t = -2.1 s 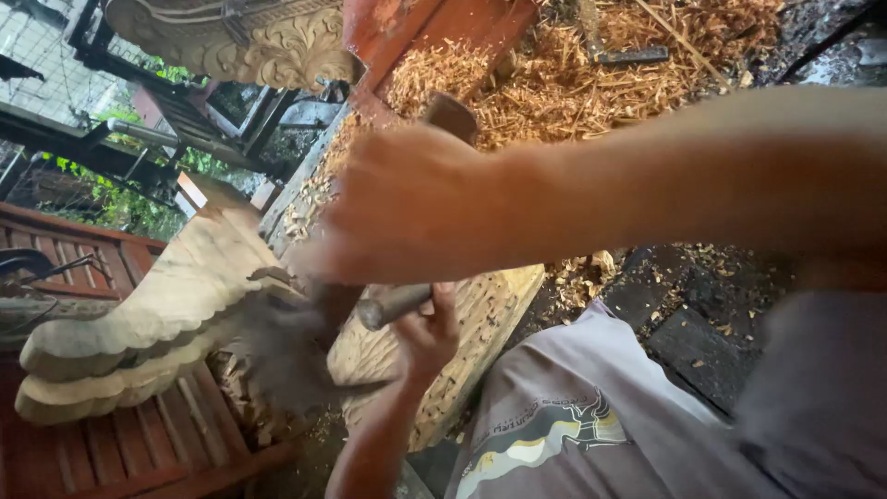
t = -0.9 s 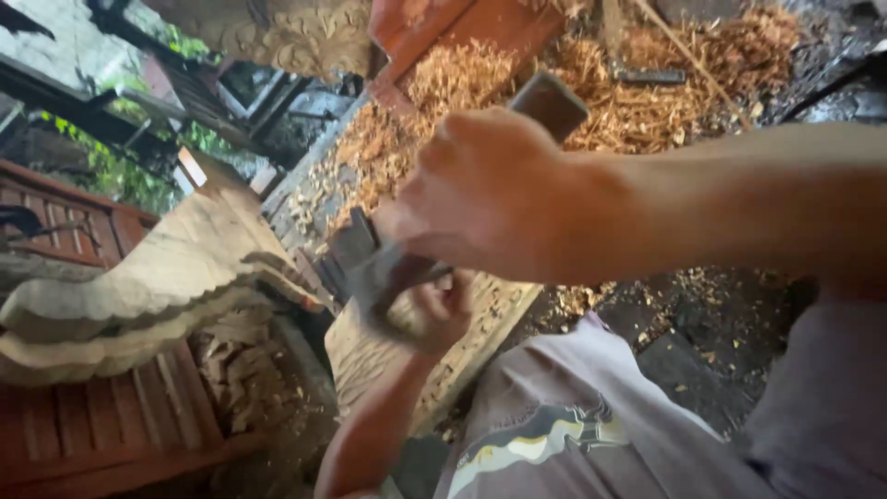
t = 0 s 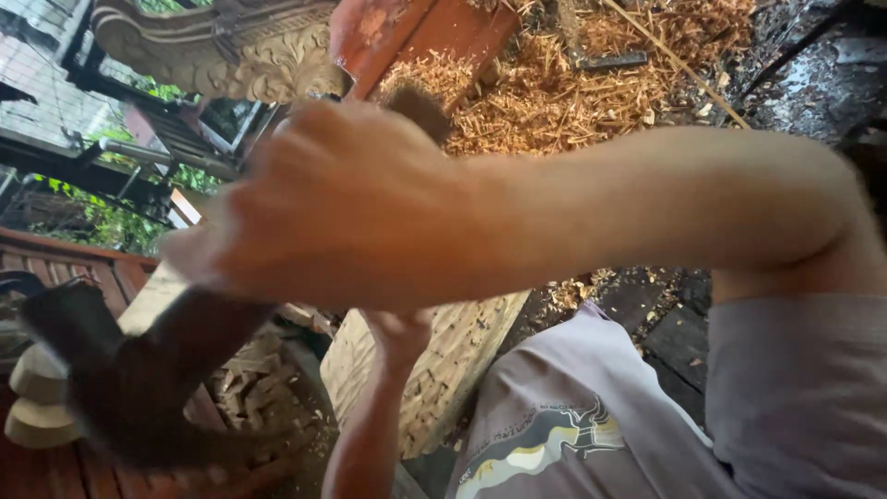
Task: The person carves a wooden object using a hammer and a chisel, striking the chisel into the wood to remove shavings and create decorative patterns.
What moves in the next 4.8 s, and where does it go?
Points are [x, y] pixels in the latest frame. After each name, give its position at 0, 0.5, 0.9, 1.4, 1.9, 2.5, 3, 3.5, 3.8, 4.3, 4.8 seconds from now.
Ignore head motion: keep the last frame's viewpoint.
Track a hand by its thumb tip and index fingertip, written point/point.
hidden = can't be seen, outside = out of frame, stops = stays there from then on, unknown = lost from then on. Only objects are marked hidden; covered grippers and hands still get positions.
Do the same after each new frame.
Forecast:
claw hammer with dark handle: [222, 316] [378, 282] [381, 281] [297, 248] [367, 275] [371, 208] [394, 198] [366, 290] [365, 303] [346, 260] [318, 221]
wood-handled chisel: [416, 293] [416, 294] [421, 299] [399, 285] [405, 288] [475, 269] [396, 282] [417, 297] [423, 300] [426, 256] [390, 262]
left hand: [409, 288]/[387, 276] [438, 284]/[420, 276] [429, 291]/[415, 283] [438, 275]/[422, 271] [425, 273]/[408, 274] [496, 258]/[489, 259] [409, 275]/[381, 269] [435, 284]/[414, 283] [440, 286]/[415, 284] [459, 260]/[436, 250] [395, 252]/[376, 248]
right hand: [271, 251]/[278, 234] [401, 259]/[405, 254] [369, 264]/[358, 264] [304, 220]/[277, 217] [363, 260]/[366, 242] [409, 176]/[398, 167] [430, 153]/[423, 152] [394, 250]/[388, 251] [386, 273]/[366, 273] [391, 224]/[383, 215] [335, 172]/[316, 173]

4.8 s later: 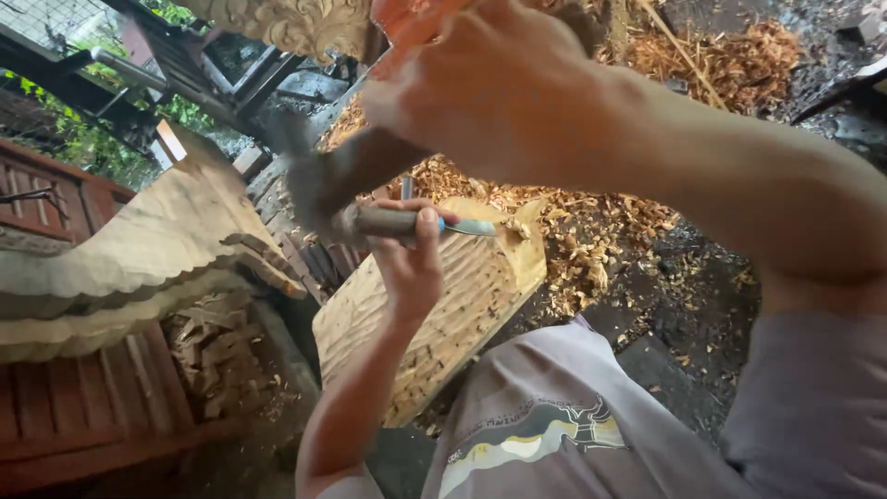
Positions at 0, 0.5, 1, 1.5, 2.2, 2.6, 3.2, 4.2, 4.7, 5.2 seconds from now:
claw hammer with dark handle: [388, 152] [274, 218] [386, 231] [404, 189] [398, 255] [427, 254] [435, 199] [315, 178] [170, 124] [230, 122]
wood-handled chisel: [423, 223] [418, 248] [419, 246] [535, 281] [433, 272] [445, 273] [536, 290] [418, 228] [429, 233] [429, 226]
left hand: [430, 214]/[411, 206] [434, 247]/[411, 241] [438, 235]/[413, 218] [531, 267]/[523, 266] [466, 268]/[442, 254] [459, 261]/[448, 249] [539, 308]/[530, 302] [424, 220]/[409, 213] [437, 219]/[422, 215] [443, 217]/[427, 212]
right hand: [418, 105]/[400, 101] [354, 177]/[336, 171] [404, 227]/[408, 210] [449, 172]/[440, 165] [427, 215]/[423, 212] [448, 214]/[429, 213] [464, 170]/[447, 170] [368, 131]/[370, 126] [308, 106]/[322, 100] [353, 154]/[359, 148]

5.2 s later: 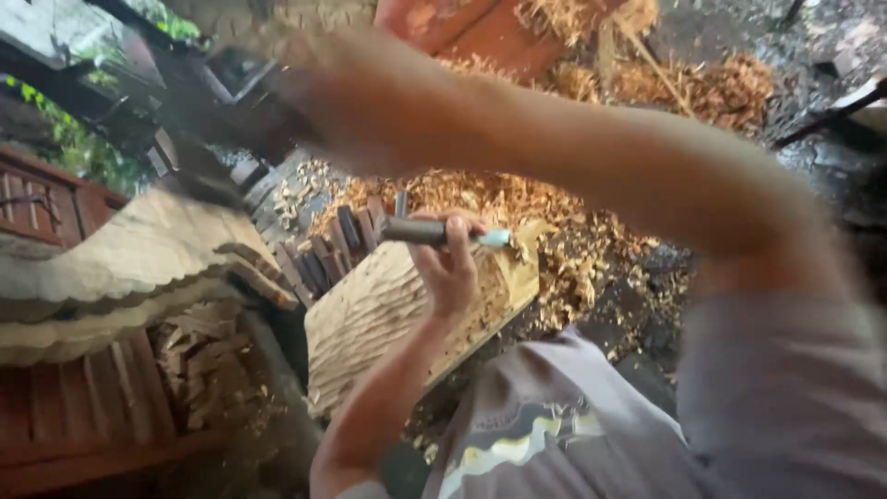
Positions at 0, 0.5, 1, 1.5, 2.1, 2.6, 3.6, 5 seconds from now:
claw hammer with dark handle: [263, 118] [418, 184] [448, 140] [435, 244] [394, 178] [509, 188] [499, 214] [325, 62]
wood-handled chisel: [446, 233] [464, 234] [534, 295] [465, 262] [472, 250] [502, 241] [492, 248] [450, 224]
left hand: [460, 224]/[444, 219] [482, 232]/[465, 223] [545, 297]/[545, 295] [491, 249]/[476, 239] [491, 244]/[475, 238] [521, 235]/[522, 230] [509, 235]/[514, 231] [463, 212]/[452, 206]
right hand: [381, 156]/[387, 150] [402, 173]/[419, 145] [494, 138]/[475, 120] [467, 203]/[455, 197] [477, 155]/[443, 123] [544, 156]/[513, 152] [527, 189]/[515, 190] [421, 113]/[417, 74]

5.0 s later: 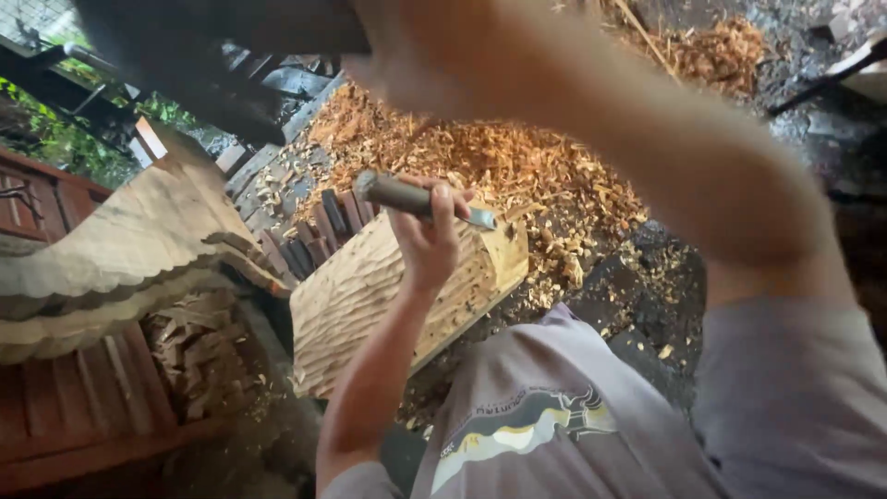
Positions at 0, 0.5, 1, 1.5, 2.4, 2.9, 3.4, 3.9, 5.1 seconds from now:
claw hammer with dark handle: [284, 25] [406, 167] [411, 148] [366, 90] [494, 160] [651, 218] [605, 196] [414, 173] [350, 31]
wood-handled chisel: [430, 202] [442, 207] [448, 203] [451, 210] [485, 215] [460, 158] [444, 222] [445, 229] [453, 207]
left hand: [443, 190]/[431, 184] [451, 191]/[436, 185] [464, 186]/[451, 180] [469, 197]/[452, 190] [508, 197]/[505, 196] [484, 151]/[482, 144] [458, 212]/[442, 204] [460, 218]/[447, 216] [470, 193]/[455, 188]
right hand: [391, 80]/[385, 39] [411, 110]/[402, 98] [408, 136]/[417, 117] [392, 80]/[381, 42] [532, 148]/[488, 170] [613, 235]/[623, 200] [560, 210]/[565, 180] [450, 129]/[437, 123] [409, 63]/[396, 35]

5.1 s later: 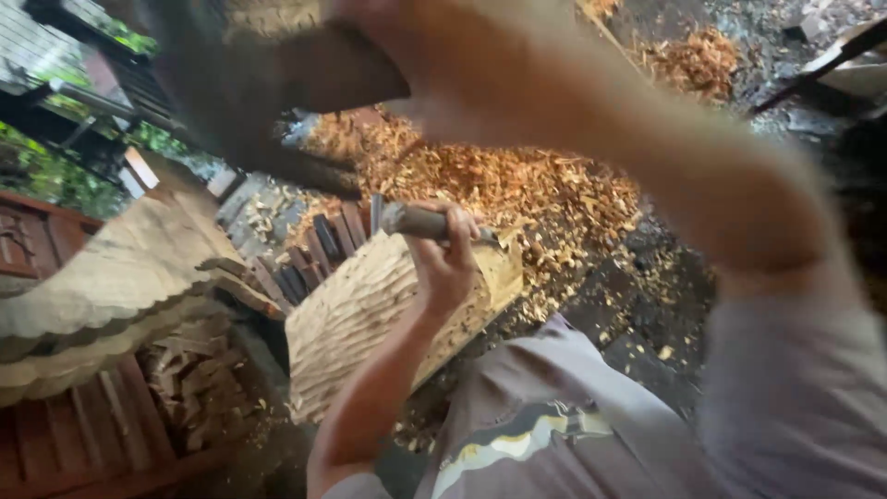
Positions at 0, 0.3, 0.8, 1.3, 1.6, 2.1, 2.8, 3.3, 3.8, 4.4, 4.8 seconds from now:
claw hammer with dark handle: [333, 67] [388, 131] [512, 81] [465, 54] [454, 82] [463, 198] [514, 148] [634, 61] [569, 91] [487, 129] [513, 148]
wood-handled chisel: [443, 226] [442, 223] [438, 189] [455, 220] [451, 223] [473, 233] [495, 204] [492, 142] [461, 197] [465, 204] [557, 261]
left hand: [460, 213]/[445, 208] [457, 207]/[445, 204] [484, 194]/[472, 181] [480, 210]/[466, 204] [471, 213]/[456, 206] [483, 212]/[486, 200] [506, 199]/[503, 193] [524, 137]/[510, 124] [485, 189]/[476, 186] [482, 192]/[472, 184] [542, 229]/[539, 235]
right hand: [391, 94]/[377, 69] [436, 119]/[404, 112] [548, 93]/[532, 72] [477, 97]/[449, 89] [482, 95]/[471, 58] [485, 155]/[486, 153] [551, 124]/[546, 122] [655, 94]/[643, 53] unknown

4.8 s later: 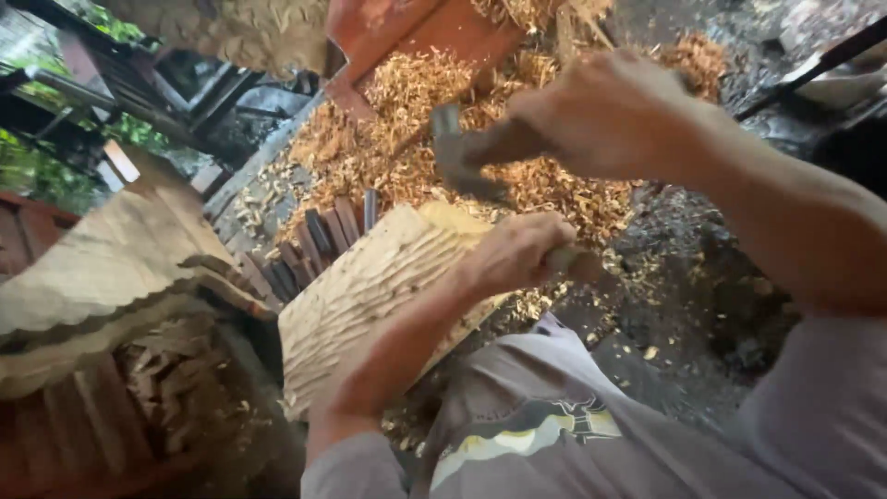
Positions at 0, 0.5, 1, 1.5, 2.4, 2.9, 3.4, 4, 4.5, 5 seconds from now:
claw hammer with dark handle: [516, 136] [561, 133] [614, 129] [601, 92] [784, 65] [710, 97] [673, 188] [532, 212] [527, 226] [536, 243]
wood-handled chisel: [552, 254] [488, 187] [506, 189] [512, 179] [516, 180] [523, 186] [294, 179] [259, 322] [284, 402] [324, 463]
pale gouged wooden block: [392, 302] [392, 302] [392, 302] [392, 302] [392, 302] [392, 302] [392, 302] [390, 271] [411, 307] [412, 323]
left hand: [538, 222]/[534, 227] [518, 181]/[509, 185] [534, 182]/[523, 172] [535, 183]/[519, 158] [541, 183]/[537, 165] [545, 191]/[539, 173] [331, 181]/[310, 173] [280, 309]/[266, 312] [300, 390]/[302, 392] [354, 447]/[330, 431]

